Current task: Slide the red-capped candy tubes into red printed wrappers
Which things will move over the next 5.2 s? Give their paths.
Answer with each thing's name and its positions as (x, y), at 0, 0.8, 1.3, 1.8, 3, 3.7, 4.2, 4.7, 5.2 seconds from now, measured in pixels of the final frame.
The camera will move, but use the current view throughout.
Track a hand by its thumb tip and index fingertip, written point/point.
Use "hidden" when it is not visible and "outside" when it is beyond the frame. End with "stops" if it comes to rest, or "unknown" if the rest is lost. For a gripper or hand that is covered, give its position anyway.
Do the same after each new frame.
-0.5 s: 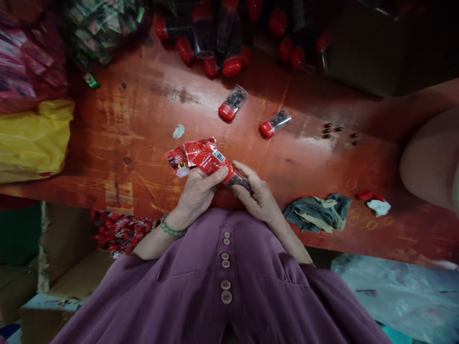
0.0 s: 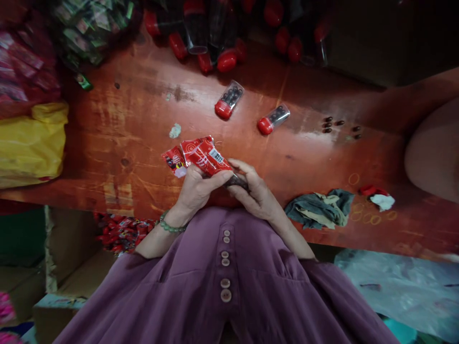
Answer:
red-capped clear candy tube: (234, 178) (234, 173) (233, 179) (233, 202) (231, 188) (228, 183) (222, 183) (222, 188) (218, 180)
red printed wrapper: (214, 162) (214, 153) (217, 163) (211, 190) (209, 181) (211, 173) (203, 175) (200, 179) (201, 174)
left hand: (231, 170)/(227, 173) (229, 172)/(227, 168) (229, 181)/(227, 175) (236, 210)/(231, 195) (232, 194)/(237, 183) (227, 186)/(224, 177) (221, 185)/(220, 176) (218, 187)/(219, 178) (224, 179)/(219, 174)
right hand: (230, 188)/(226, 160) (228, 185)/(228, 155) (227, 189)/(228, 157) (224, 213)/(223, 175) (227, 198)/(222, 193) (223, 193)/(220, 187) (217, 192)/(216, 183) (215, 196)/(210, 190) (210, 189)/(215, 176)

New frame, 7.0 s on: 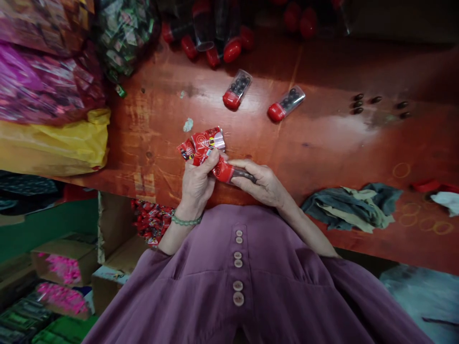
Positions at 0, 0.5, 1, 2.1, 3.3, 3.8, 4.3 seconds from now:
red-capped clear candy tube: (237, 174) (236, 173) (240, 173) (241, 160) (245, 153) (220, 172) (225, 163)
red printed wrapper: (209, 159) (209, 159) (208, 162) (208, 167) (193, 178) (189, 174) (197, 164)
left hand: (221, 150)/(221, 155) (220, 150)/(220, 156) (217, 152)/(219, 155) (223, 158)/(226, 152) (203, 171)/(206, 171) (202, 170)/(203, 170) (205, 173)/(208, 172)
right hand: (232, 180)/(224, 166) (232, 180)/(223, 168) (235, 179)/(226, 163) (233, 160)/(228, 143) (237, 165)/(232, 172) (206, 181)/(214, 183) (211, 170)/(222, 175)

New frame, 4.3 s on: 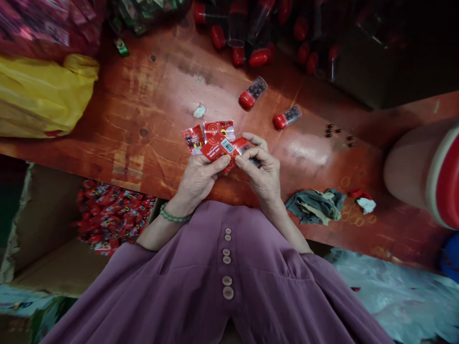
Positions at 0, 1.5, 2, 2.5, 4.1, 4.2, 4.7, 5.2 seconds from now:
red-capped clear candy tube: (247, 152) (242, 167) (242, 160) (241, 158) (222, 163) (211, 167) hidden hidden
red printed wrapper: (220, 149) (219, 151) (220, 153) (222, 144) (217, 161) (210, 167) hidden hidden
left hand: (234, 157)/(228, 159) (231, 156)/(229, 157) (234, 161)/(229, 160) (236, 154)/(234, 162) (230, 164)/(233, 158) (223, 172)/(227, 163) (122, 213)/(97, 195) unknown
right hand: (235, 156)/(239, 165) (231, 174)/(232, 155) (232, 164)/(231, 150) (240, 154)/(238, 149) (228, 174)/(234, 166) (219, 184)/(228, 175) (210, 171)/(207, 163) (219, 156)/(216, 147)

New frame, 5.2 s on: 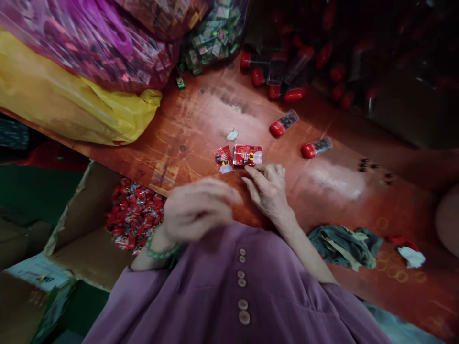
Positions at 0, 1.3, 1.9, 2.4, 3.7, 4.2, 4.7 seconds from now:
red-capped clear candy tube: (316, 147) (316, 147) (316, 148) (284, 197) (264, 207) (264, 208) (261, 199)
red printed wrapper: (223, 159) (234, 186) (244, 184) (246, 194) (241, 205) (244, 205) (238, 194)
right hand: (245, 177)/(243, 168) (247, 189)/(243, 191) (308, 150)/(303, 144) (279, 204)/(271, 190) (258, 213)/(247, 207) (255, 218)/(245, 206) (251, 205)/(250, 193)

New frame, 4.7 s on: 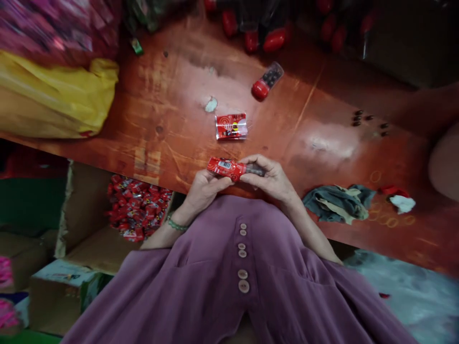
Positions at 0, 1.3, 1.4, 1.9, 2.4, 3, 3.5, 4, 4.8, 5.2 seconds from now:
red-capped clear candy tube: (248, 169) (241, 161) (242, 160) (240, 162) (243, 155) (235, 154) (231, 157) (223, 152) (227, 150) (224, 148)
red printed wrapper: (224, 168) (213, 155) (213, 153) (211, 153) (222, 148) (220, 146) (218, 137) (200, 138) (208, 136) (199, 133)
left hand: (231, 178)/(232, 174) (232, 152)/(227, 153) (232, 150)/(226, 151) (228, 153)/(224, 153) (234, 152)/(234, 159) (229, 149)/(229, 159) (224, 147)/(227, 155) (217, 146)/(214, 148) (221, 144)/(220, 142) (211, 141)/(209, 136)
right hand: (238, 177)/(237, 165) (228, 172)/(224, 149) (230, 171)/(225, 147) (229, 175)/(223, 147) (230, 163)/(229, 146) (235, 150)/(228, 144) (236, 148)/(228, 139) (221, 164)/(218, 145) (226, 158)/(221, 151) (221, 157)/(218, 148)

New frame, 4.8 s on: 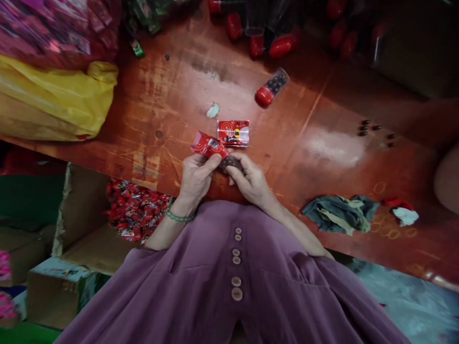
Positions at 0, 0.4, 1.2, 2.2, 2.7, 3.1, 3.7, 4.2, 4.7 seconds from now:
red-capped clear candy tube: (229, 161) (226, 160) (224, 166) (224, 153) (221, 157) (218, 159) (216, 165) (219, 160) (219, 158)
red printed wrapper: (209, 146) (201, 144) (198, 152) (203, 138) (201, 145) (197, 140) (202, 155) (208, 140) (198, 139)
left hand: (223, 155)/(222, 152) (213, 153)/(211, 146) (217, 161)/(215, 154) (218, 147)/(214, 149) (213, 158)/(214, 155) (207, 161)/(216, 156) (209, 163)/(212, 156) (211, 161)/(218, 161) (209, 155)/(206, 147)
right hand: (228, 168)/(222, 160) (223, 167)/(220, 157) (220, 172)/(216, 166) (219, 160)/(217, 154) (217, 165)/(214, 158) (216, 166)/(211, 160) (212, 173)/(209, 164) (217, 168)/(215, 145) (216, 166)/(212, 148)

